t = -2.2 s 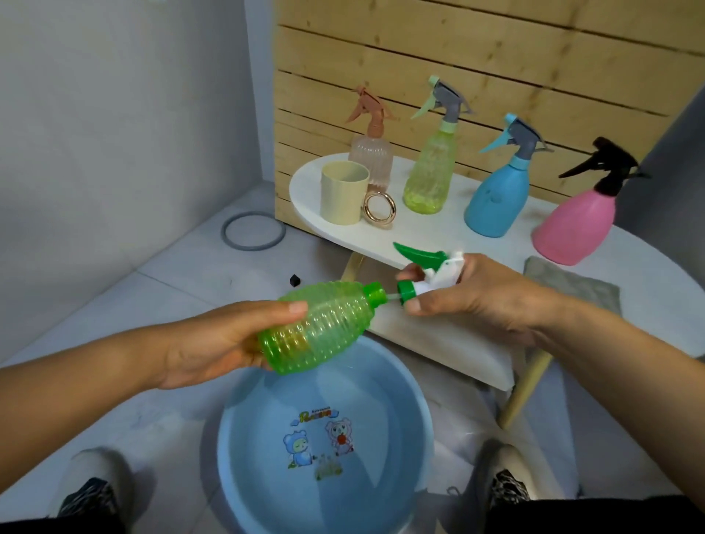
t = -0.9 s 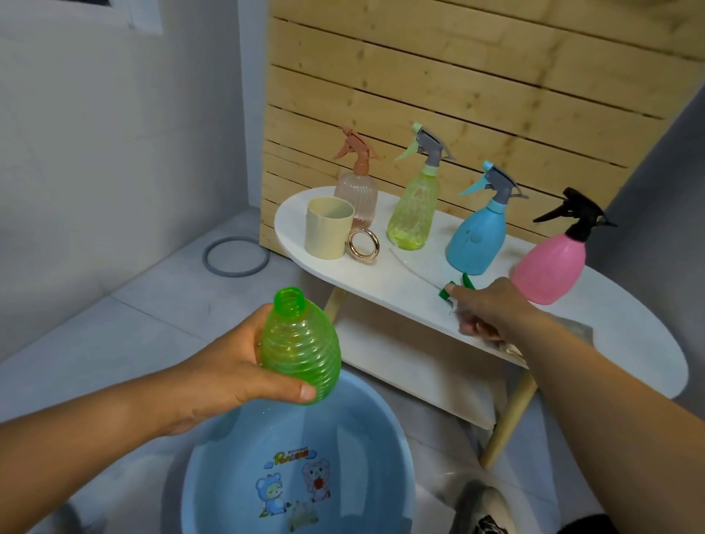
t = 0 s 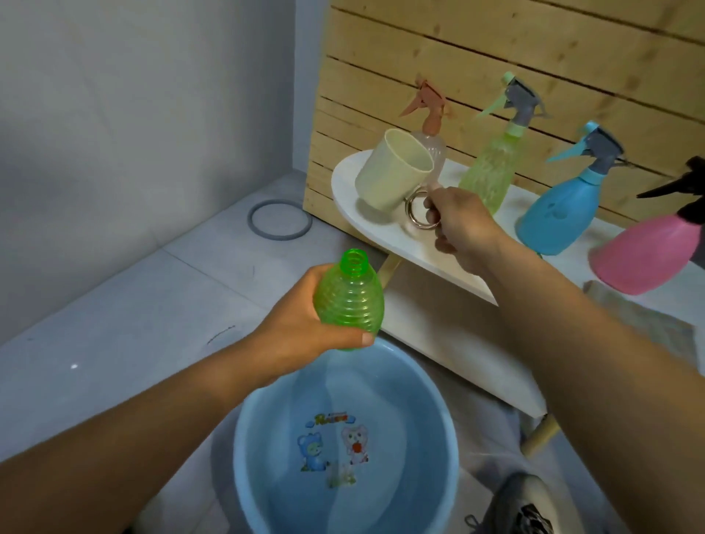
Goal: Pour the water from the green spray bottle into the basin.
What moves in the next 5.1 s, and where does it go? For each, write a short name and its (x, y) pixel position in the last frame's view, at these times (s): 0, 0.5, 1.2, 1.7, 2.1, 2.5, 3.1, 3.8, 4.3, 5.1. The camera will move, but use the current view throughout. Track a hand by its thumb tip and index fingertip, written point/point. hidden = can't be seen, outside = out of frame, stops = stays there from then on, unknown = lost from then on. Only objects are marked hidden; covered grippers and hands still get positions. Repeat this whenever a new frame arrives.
green ribbed bottle: (349, 299) (317, 367) (310, 402) (299, 406) (312, 413) (325, 405) stops
cream mug with metal ring handle: (393, 171) (378, 339) (381, 435) (353, 424) (374, 381) (368, 375) (368, 368) stops
left hand: (367, 342)/(349, 277) (342, 402)/(318, 350) (326, 437)/(307, 385) (314, 442)/(295, 383) (327, 449)/(308, 386) (329, 442)/(310, 373) (342, 435)/(316, 367) (344, 437)/(316, 369) stops
right hand: (429, 180)/(425, 207) (409, 350)/(409, 377) (403, 451)/(392, 434) (381, 429)/(382, 447) (401, 392)/(420, 416) (402, 373)/(435, 409) (401, 365)/(434, 399) (401, 363)/(425, 395) (401, 363)/(424, 394) (398, 365)/(420, 392)

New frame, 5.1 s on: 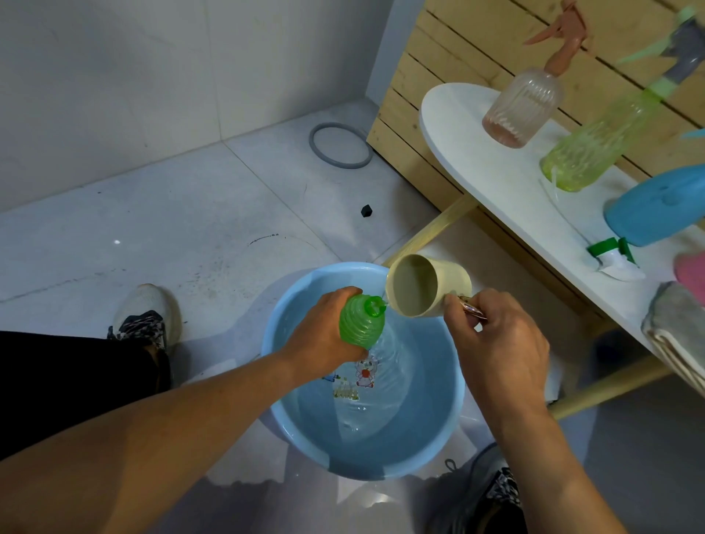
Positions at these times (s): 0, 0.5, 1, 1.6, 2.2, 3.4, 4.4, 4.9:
green ribbed bottle: (362, 320) (361, 322) (362, 321) (362, 321) (364, 322) (358, 320) (334, 319) (342, 318)
cream mug with metal ring handle: (427, 286) (427, 286) (427, 285) (426, 282) (426, 278) (435, 286) (374, 351) (393, 311)
left hand: (370, 355)/(359, 290) (370, 356)/(358, 291) (371, 356)/(359, 291) (372, 357)/(361, 292) (374, 359)/(363, 295) (367, 351)/(358, 298) (345, 349)/(335, 298) (352, 348)/(345, 300)
right hand: (452, 297)/(465, 328) (447, 299)/(464, 326) (445, 298)/(462, 325) (445, 299)/(461, 320) (444, 298)/(463, 314) (453, 307)/(462, 334) (379, 371)/(379, 376) (418, 322)/(420, 343)

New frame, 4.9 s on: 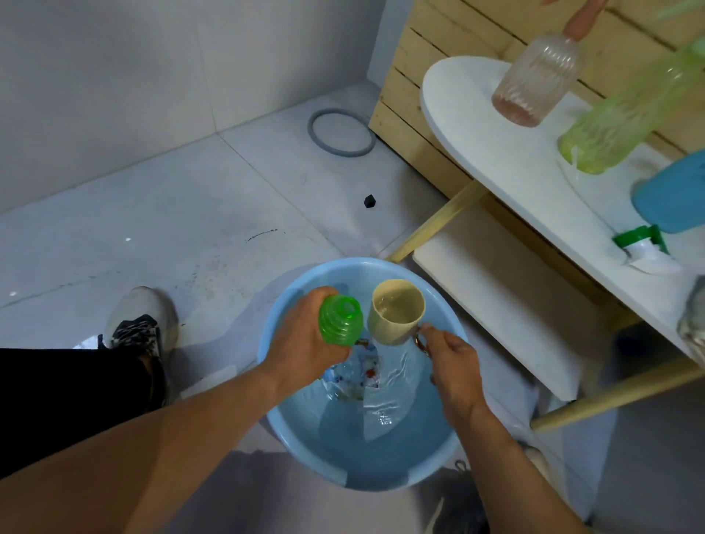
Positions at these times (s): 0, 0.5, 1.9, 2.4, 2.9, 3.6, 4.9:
green ribbed bottle: (340, 320) (363, 316) (363, 314) (364, 315) (365, 316) (366, 315) (341, 330)
cream mug with metal ring handle: (395, 312) (417, 281) (426, 273) (429, 268) (428, 264) (425, 260) (402, 356)
left hand: (351, 353)/(343, 301) (377, 350)/(364, 295) (382, 350)/(365, 292) (381, 350)/(364, 292) (384, 351)/(366, 291) (388, 350)/(370, 293) (353, 360)/(339, 309)
right hand: (423, 323)/(425, 346) (455, 292)/(477, 333) (451, 287)/(473, 311) (453, 286)/(475, 308) (446, 286)/(465, 300) (447, 285)/(467, 297) (412, 378)/(410, 382)

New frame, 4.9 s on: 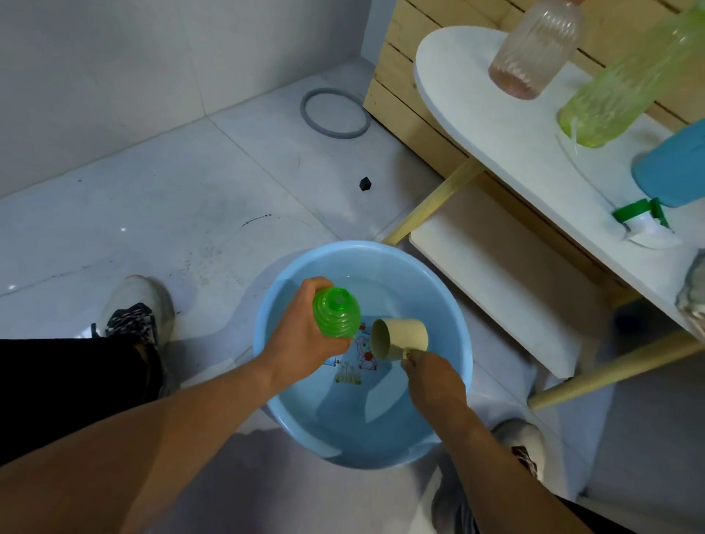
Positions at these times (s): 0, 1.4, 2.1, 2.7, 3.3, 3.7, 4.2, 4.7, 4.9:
green ribbed bottle: (336, 313) (350, 323) (356, 318) stops
cream mug with metal ring handle: (399, 338) (410, 295) (405, 283) (410, 281) (412, 277) (412, 275) (414, 271) stops
left hand: (349, 343)/(334, 292) (363, 356)/(349, 294) (368, 347)/(355, 293) (372, 345)/(357, 288) (372, 346)/(359, 290) (373, 350)/(363, 294) (373, 351)/(364, 293) (375, 349)/(368, 297) (375, 351)/(367, 298)
right hand: (409, 359)/(407, 363) (441, 310)/(461, 345) (439, 290)/(463, 323) (440, 290)/(461, 314) (439, 287)/(462, 310) (439, 286)/(460, 308) (439, 285)/(464, 305) (438, 283)/(457, 296) (439, 283)/(457, 296)

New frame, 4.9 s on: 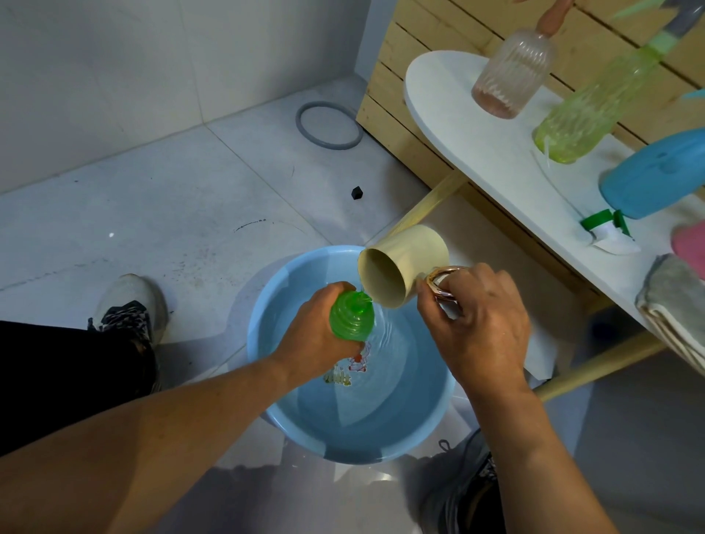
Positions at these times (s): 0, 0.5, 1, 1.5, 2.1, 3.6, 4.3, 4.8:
green ribbed bottle: (351, 316) (352, 314) (352, 313) (334, 311) (325, 316) (347, 310) (336, 307) (349, 298)
cream mug with metal ring handle: (403, 265) (401, 262) (403, 252) (399, 331) (376, 340) (389, 252) (387, 282) (470, 194)
left hand: (365, 347)/(358, 297) (365, 344)/(356, 292) (369, 343)/(355, 286) (350, 338)/(337, 288) (340, 343)/(326, 293) (362, 339)/(351, 288) (353, 337)/(340, 283) (369, 335)/(357, 279)
right hand: (424, 280)/(440, 293) (424, 282)/(441, 297) (426, 285)/(443, 303) (419, 346)/(416, 359) (388, 357)/(389, 373) (420, 277)/(430, 289) (404, 333)/(407, 333) (477, 276)/(463, 273)

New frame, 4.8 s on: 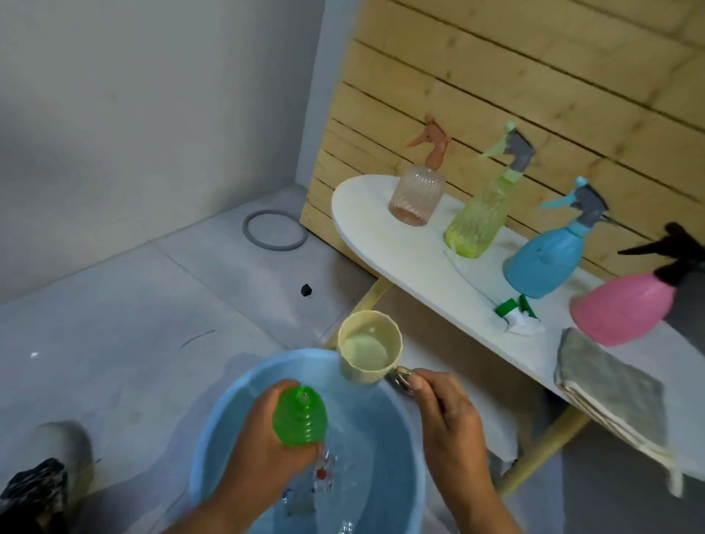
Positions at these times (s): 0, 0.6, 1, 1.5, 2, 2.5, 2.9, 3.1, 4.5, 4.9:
green ribbed bottle: (300, 416) (358, 291) (381, 254) (395, 229) (396, 227) (389, 248) (391, 258) (390, 262) (389, 281) (390, 283)
white and green spray head: (517, 316) (517, 316) (517, 316) (517, 316) (517, 316) (519, 312) (536, 321) (535, 319) (432, 163) (418, 184)
cream mug with metal ring handle: (369, 347) (456, 159) (427, 181) (428, 175) (430, 189) stops
left hand: (323, 455)/(306, 394) (379, 333)/(365, 262) (410, 293)/(389, 216) (426, 269)/(401, 195) (429, 262)/(400, 193) (414, 287)/(391, 224) (413, 297)/(396, 233) (414, 301)/(396, 240) (411, 324)/(394, 253) (413, 326)/(402, 257)
right hand: (413, 381)/(401, 380) (467, 210)/(457, 225) (443, 231)/(436, 239) (442, 237)/(444, 230) (541, 308)/(556, 309) (502, 314)/(532, 318) (542, 336)/(554, 341) (534, 334)/(545, 339) (449, 189)/(450, 192) (440, 207)/(436, 208)

